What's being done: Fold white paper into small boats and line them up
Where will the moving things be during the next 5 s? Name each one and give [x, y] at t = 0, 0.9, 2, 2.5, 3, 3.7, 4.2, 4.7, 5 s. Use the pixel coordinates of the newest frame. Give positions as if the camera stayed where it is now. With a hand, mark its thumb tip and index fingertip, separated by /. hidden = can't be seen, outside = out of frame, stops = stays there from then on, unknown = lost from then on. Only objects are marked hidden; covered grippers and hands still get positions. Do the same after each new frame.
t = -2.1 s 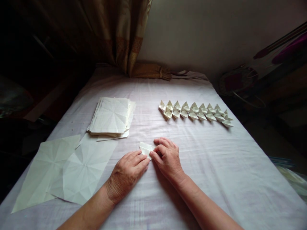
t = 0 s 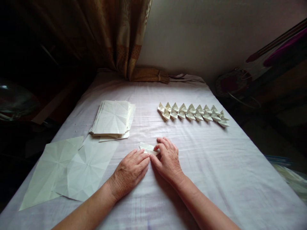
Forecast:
small folded white paper: [148, 149] [148, 150] [149, 151] [150, 149] [157, 158] stops
left hand: [147, 166]/[152, 161] [145, 169]/[151, 163] [151, 161]/[152, 157] [145, 155]/[148, 158] [152, 157]/[158, 155] [152, 166]/[156, 160] [154, 168]/[155, 160] [152, 164]/[157, 159] [152, 162]/[154, 160]
right hand: [153, 154]/[155, 151] [155, 153]/[157, 150] [157, 153]/[157, 149] [162, 151]/[158, 150] [165, 157]/[159, 155] [164, 164]/[159, 162] [164, 159]/[162, 161] [162, 163]/[159, 160] [163, 158]/[162, 159]

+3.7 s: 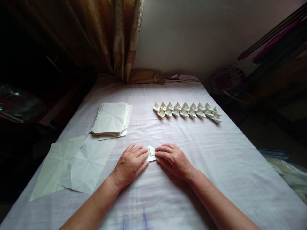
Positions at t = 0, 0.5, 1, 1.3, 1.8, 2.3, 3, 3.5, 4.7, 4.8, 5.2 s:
small folded white paper: [152, 154] [151, 154] [151, 152] [151, 152] [150, 154] [150, 154] [150, 154] [153, 153] [159, 148] [159, 145] [157, 141]
left hand: [147, 160]/[151, 154] [149, 162]/[151, 154] [147, 158]/[151, 154] [147, 156]/[149, 155] [145, 154]/[142, 159] [141, 154]/[141, 154] [140, 163]/[149, 156] [150, 157]/[147, 158] [158, 150]/[154, 149] [162, 147]/[157, 147] [153, 144]/[155, 138]
right hand: [158, 158]/[154, 156] [158, 153]/[156, 156] [157, 158]/[154, 154] [157, 153]/[157, 154] [158, 150]/[160, 154] [158, 149]/[159, 150] [158, 149]/[160, 149] [161, 148]/[163, 150] [161, 150]/[164, 138] [159, 152]/[158, 146] [165, 141]/[161, 142]

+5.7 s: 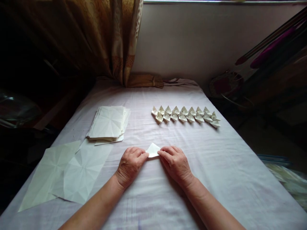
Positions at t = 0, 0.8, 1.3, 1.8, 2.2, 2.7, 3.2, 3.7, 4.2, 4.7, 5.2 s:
small folded white paper: [153, 151] [153, 149] [153, 149] [153, 149] [153, 150] [153, 149] [154, 149] [154, 149] [155, 149] [155, 150] [148, 140]
left hand: [147, 156]/[149, 157] [146, 151]/[145, 154] [146, 151]/[145, 155] [145, 152]/[145, 153] [146, 152]/[145, 153] [143, 152]/[146, 153] [149, 168]/[153, 153] [149, 152]/[148, 152] [149, 152]/[149, 149] [150, 153]/[151, 150] [146, 143]/[146, 141]
right hand: [161, 154]/[157, 153] [162, 147]/[164, 152] [162, 147]/[165, 152] [161, 148]/[160, 149] [158, 149]/[161, 149] [164, 148]/[164, 149] [165, 148]/[164, 149] [162, 150]/[161, 147] [161, 152]/[161, 148] [161, 153]/[161, 151] [154, 140]/[154, 136]

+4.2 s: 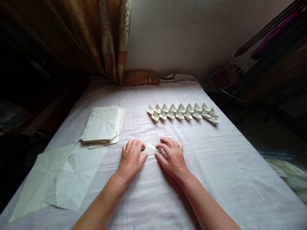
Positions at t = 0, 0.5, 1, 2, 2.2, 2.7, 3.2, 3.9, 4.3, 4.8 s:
small folded white paper: [151, 149] [150, 150] [142, 140] [141, 140] [141, 140] [142, 140] [143, 140] [144, 140] [144, 140] [143, 136]
left hand: [145, 153]/[145, 150] [145, 154]/[146, 151] [140, 144]/[141, 142] [134, 136]/[131, 137] [135, 136]/[131, 138] [137, 138]/[135, 141] [137, 140]/[137, 138] [136, 141]/[138, 139] [137, 141]/[139, 142] [136, 140]/[137, 141]
right hand: [157, 152]/[157, 148] [157, 153]/[157, 152] [149, 141]/[149, 136] [146, 143]/[147, 139] [148, 142]/[146, 142] [148, 142]/[146, 143] [148, 141]/[146, 143] [148, 141]/[147, 143] [149, 141]/[147, 142] [152, 137]/[152, 132]

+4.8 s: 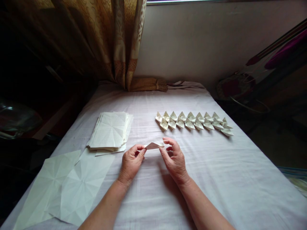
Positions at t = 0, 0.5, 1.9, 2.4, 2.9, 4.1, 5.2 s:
left hand: [145, 149]/[145, 150] [145, 148]/[144, 150] [144, 148]/[144, 149] [145, 149]/[145, 149] [144, 149]/[139, 144] [143, 147]/[140, 147] [143, 150]/[144, 148]
right hand: [162, 148]/[163, 143] [164, 147]/[161, 143] [161, 147]/[160, 148] [161, 147]/[163, 151] [161, 149]/[163, 150] [157, 148]/[158, 151] [160, 151]/[156, 151]

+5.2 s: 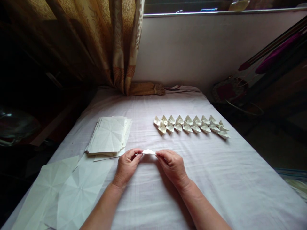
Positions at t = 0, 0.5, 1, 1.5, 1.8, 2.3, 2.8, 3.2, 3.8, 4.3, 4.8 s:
small folded white paper: [149, 152] [149, 159] [150, 160] [151, 159] [150, 160] [150, 161] [148, 160] [149, 160] [151, 151] stops
left hand: [142, 154]/[143, 152] [143, 156]/[143, 155] [141, 157]/[144, 158] [148, 157]/[143, 156] [148, 157]/[143, 156] [146, 155]/[142, 156] [136, 154]/[136, 157] [142, 160]/[140, 159] [143, 151]/[143, 148] [139, 150]/[143, 150] [142, 152]/[145, 152]
right hand: [159, 155]/[155, 155] [157, 155]/[155, 154] [159, 156]/[156, 158] [161, 153]/[160, 147] [156, 152]/[160, 141] [155, 154]/[156, 143] [156, 154]/[156, 144] [158, 157]/[155, 149] [159, 151]/[158, 152] [162, 146]/[159, 155] [159, 146]/[158, 150]

